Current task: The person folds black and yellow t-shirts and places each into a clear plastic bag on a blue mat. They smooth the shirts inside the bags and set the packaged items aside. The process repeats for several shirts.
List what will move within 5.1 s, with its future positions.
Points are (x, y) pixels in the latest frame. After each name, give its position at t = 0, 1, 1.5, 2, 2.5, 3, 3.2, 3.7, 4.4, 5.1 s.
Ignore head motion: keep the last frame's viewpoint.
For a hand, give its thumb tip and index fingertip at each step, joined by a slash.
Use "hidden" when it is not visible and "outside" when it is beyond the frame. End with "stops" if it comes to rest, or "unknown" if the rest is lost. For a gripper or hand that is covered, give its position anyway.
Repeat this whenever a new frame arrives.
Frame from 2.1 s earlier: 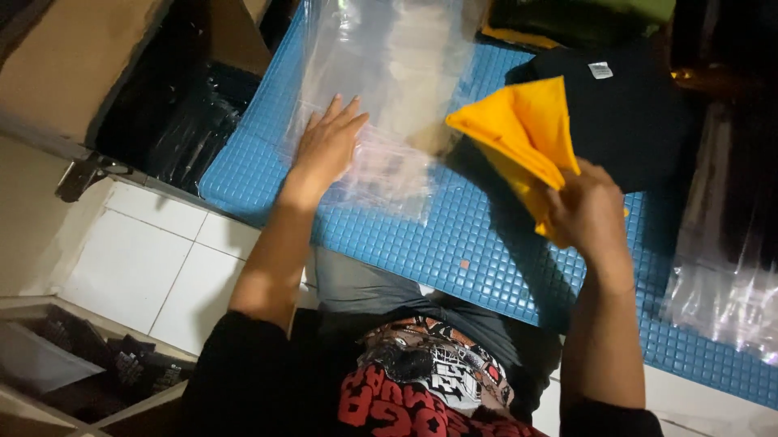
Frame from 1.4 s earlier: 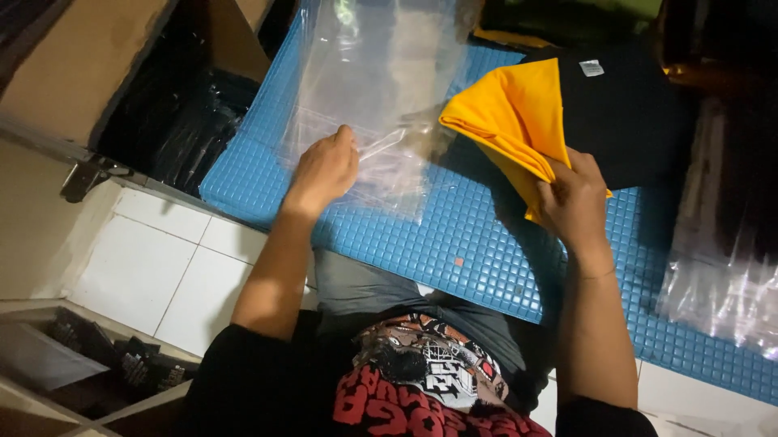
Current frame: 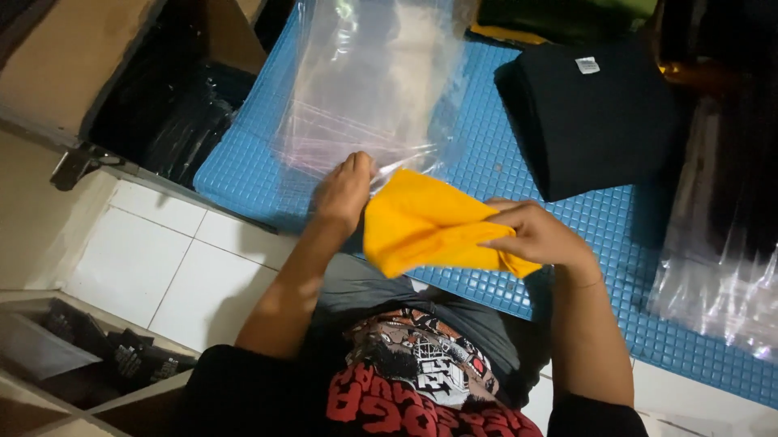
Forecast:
yellow t-shirt: (435, 226) (488, 142) (515, 135) (545, 128) (543, 132) (493, 150) (449, 202) (468, 206) (479, 204) (483, 209)
clear plastic bag: (389, 103) (470, 122) (513, 108) (555, 121) (545, 138) (509, 177) (483, 219) (490, 219) (495, 218) (503, 219)
left hand: (379, 191)/(368, 175) (519, 227)/(526, 191) (518, 249)/(519, 165) (540, 291)/(559, 210) (509, 270)/(520, 201) (341, 178)/(382, 143) (278, 162)/(317, 139) (397, 194)/(398, 178) (406, 201)/(408, 168) (416, 218)/(423, 176)
right hand: (475, 243)/(468, 245) (504, 183)/(509, 190) (536, 162)/(512, 157) (552, 175)/(527, 172) (553, 186)/(526, 188) (510, 207)/(515, 204) (478, 240)/(481, 212) (471, 218)/(477, 188) (423, 254)/(418, 190) (440, 219)/(459, 159)

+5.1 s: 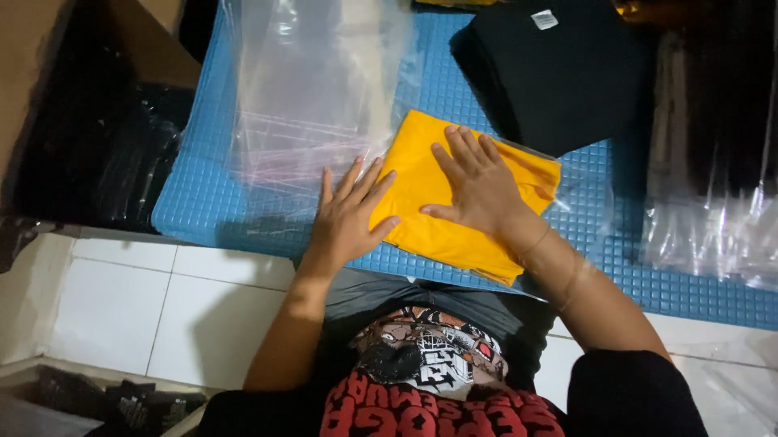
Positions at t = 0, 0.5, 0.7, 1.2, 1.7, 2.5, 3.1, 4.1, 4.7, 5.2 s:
yellow t-shirt: (464, 197) (465, 200) (472, 198) (455, 190) (421, 181) (399, 189) (411, 191) outside outside outside
clear plastic bag: (486, 204) (481, 206) (486, 207) (470, 201) (441, 194) (410, 205) (419, 214) outside outside outside
black t-shirt: (550, 73) (550, 73) (550, 73) (550, 73) (550, 73) (550, 73) (550, 73) (550, 73) (562, 73) (554, 103)
stack of black t-shirts: (546, 80) (546, 80) (546, 80) (546, 80) (546, 80) (546, 80) (546, 80) (546, 80) (564, 84) (565, 117)
left hand: (398, 219)/(397, 173) (400, 220)/(398, 175) (404, 222)/(403, 178) (472, 263)/(480, 221) (480, 266)/(489, 222) (382, 258)/(410, 249) (383, 235)/(361, 223) (763, 136)/(742, 80) (519, 151)/(541, 133) (467, 155)/(483, 137)
right hand: (422, 215)/(430, 148) (487, 208)/(518, 164) (522, 231)/(546, 193) (503, 261)/(504, 233) (477, 247)/(477, 225) (516, 195)/(523, 173) (477, 195)/(477, 189) outside (588, 138)/(609, 97) (549, 170)/(546, 127)

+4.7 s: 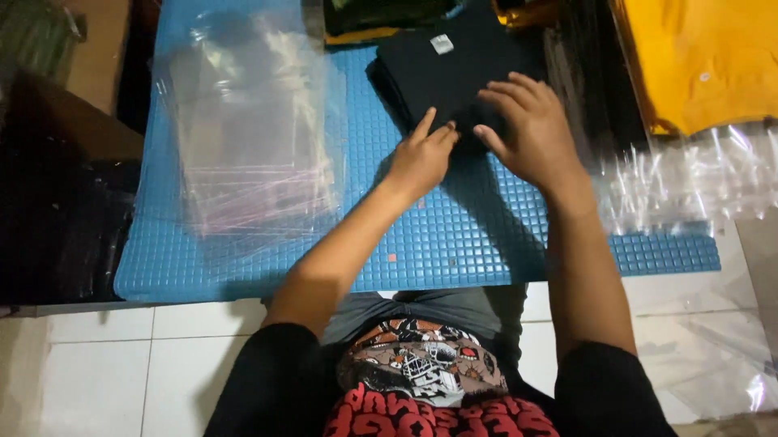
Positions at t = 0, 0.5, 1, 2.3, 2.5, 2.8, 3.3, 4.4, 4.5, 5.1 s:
black t-shirt: (456, 79) (459, 105) (452, 94) (394, 230) (402, 230) (401, 206) (391, 208) (420, 96) (421, 95) (394, 117)
stack of black t-shirts: (452, 87) (454, 115) (440, 107) stops
left hand: (442, 152)/(457, 133) (394, 165)/(402, 146) (413, 168)/(391, 127) (341, 225)/(323, 190) (349, 213)/(351, 171) (342, 182)/(323, 165) (380, 245)/(362, 247) (242, 167)/(240, 165) (241, 164)/(239, 169) (262, 189)/(262, 195)
right hand: (479, 129)/(485, 92) (471, 164)/(455, 126) (474, 118)/(463, 102) (442, 250)/(459, 248) (469, 221)/(488, 220) (444, 195)/(458, 174) (452, 206)/(434, 165) (437, 141)/(439, 142) (440, 142)/(441, 145) (426, 154)/(421, 137)

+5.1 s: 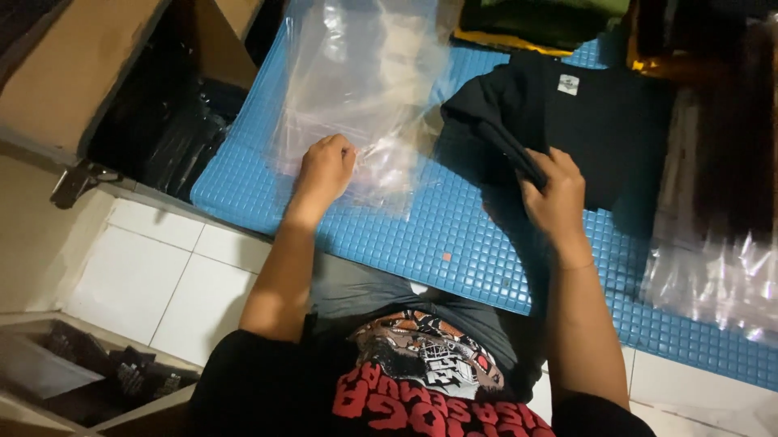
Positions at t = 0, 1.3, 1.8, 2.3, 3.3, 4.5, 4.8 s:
black t-shirt: (498, 127) (492, 125) (499, 119) (492, 132) (473, 140) (492, 157) (492, 182)
clear plastic bag: (359, 109) (363, 107) (365, 103) (366, 106) (415, 94) (443, 122) (445, 149)
left hand: (351, 154)/(348, 159) (382, 185)/(381, 190) (389, 183)/(366, 170) (382, 192)/(371, 171) (441, 165)/(445, 155) (476, 215)/(459, 172) (492, 199)/(465, 129)
right hand: (520, 173)/(522, 154) (517, 179)/(515, 161) (526, 173)/(523, 156) (519, 190)/(519, 174) (496, 195)/(493, 169) (513, 175)/(510, 177) (501, 166)/(500, 171)

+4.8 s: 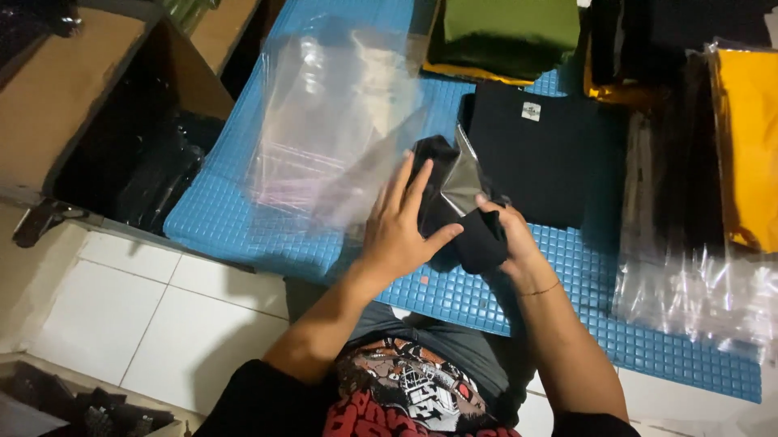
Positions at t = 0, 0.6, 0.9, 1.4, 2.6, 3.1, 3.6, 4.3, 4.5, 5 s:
black t-shirt: (459, 206) (475, 186) (473, 187) (478, 179) (400, 210) (421, 214) (430, 221) (437, 231) stops
clear plastic bag: (413, 176) (453, 174) (451, 169) (462, 155) (448, 226) (448, 229) (457, 233) (458, 244) stops
left hand: (459, 223)/(428, 158) (481, 247)/(439, 165) (469, 235)/(459, 180) (451, 237)/(457, 193) (373, 246)/(399, 257) (346, 265)/(358, 291) (323, 217)/(323, 228) (349, 225)/(348, 214) (350, 224)/(348, 214) (344, 220)/(342, 210)
right hand: (468, 191)/(469, 194) (482, 186)/(480, 183) (494, 189)/(491, 186) (494, 186)/(492, 184) (435, 247)/(423, 225) (427, 256)/(446, 205) (431, 262)/(442, 263) (405, 273)/(392, 263) (399, 272)/(378, 257) (396, 249)/(388, 242)

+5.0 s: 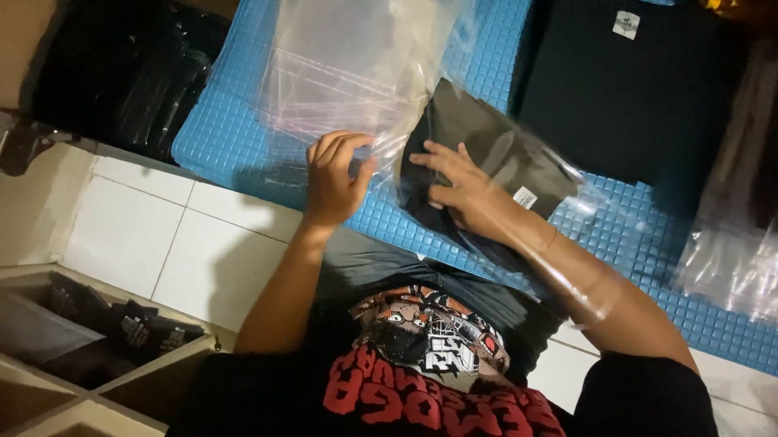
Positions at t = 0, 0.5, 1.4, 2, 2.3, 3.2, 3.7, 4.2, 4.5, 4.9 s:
black t-shirt: (484, 172) (481, 174) (482, 173) (480, 169) (472, 176) (483, 179) (460, 165) (434, 148) (426, 143) (409, 139)
clear plastic bag: (508, 194) (502, 193) (505, 191) (518, 187) (509, 186) (515, 195) (491, 185) (470, 173) (457, 173) (432, 172)
left hand: (375, 158)/(372, 144) (376, 160)/(374, 147) (384, 163)/(378, 146) (380, 158)/(379, 137) (381, 162)/(384, 139) (434, 203)/(440, 155) (473, 213)/(477, 149) (440, 179)/(437, 124) (425, 187)/(424, 125) (386, 159)/(373, 106)
right hand: (434, 195)/(425, 187) (433, 217)/(422, 190) (412, 214)/(385, 184) (429, 188)/(435, 119) (415, 203)/(411, 132) (475, 231)/(474, 183) (476, 237)/(472, 186) (479, 211)/(483, 172) (491, 204)/(482, 178) (449, 216)/(474, 154)

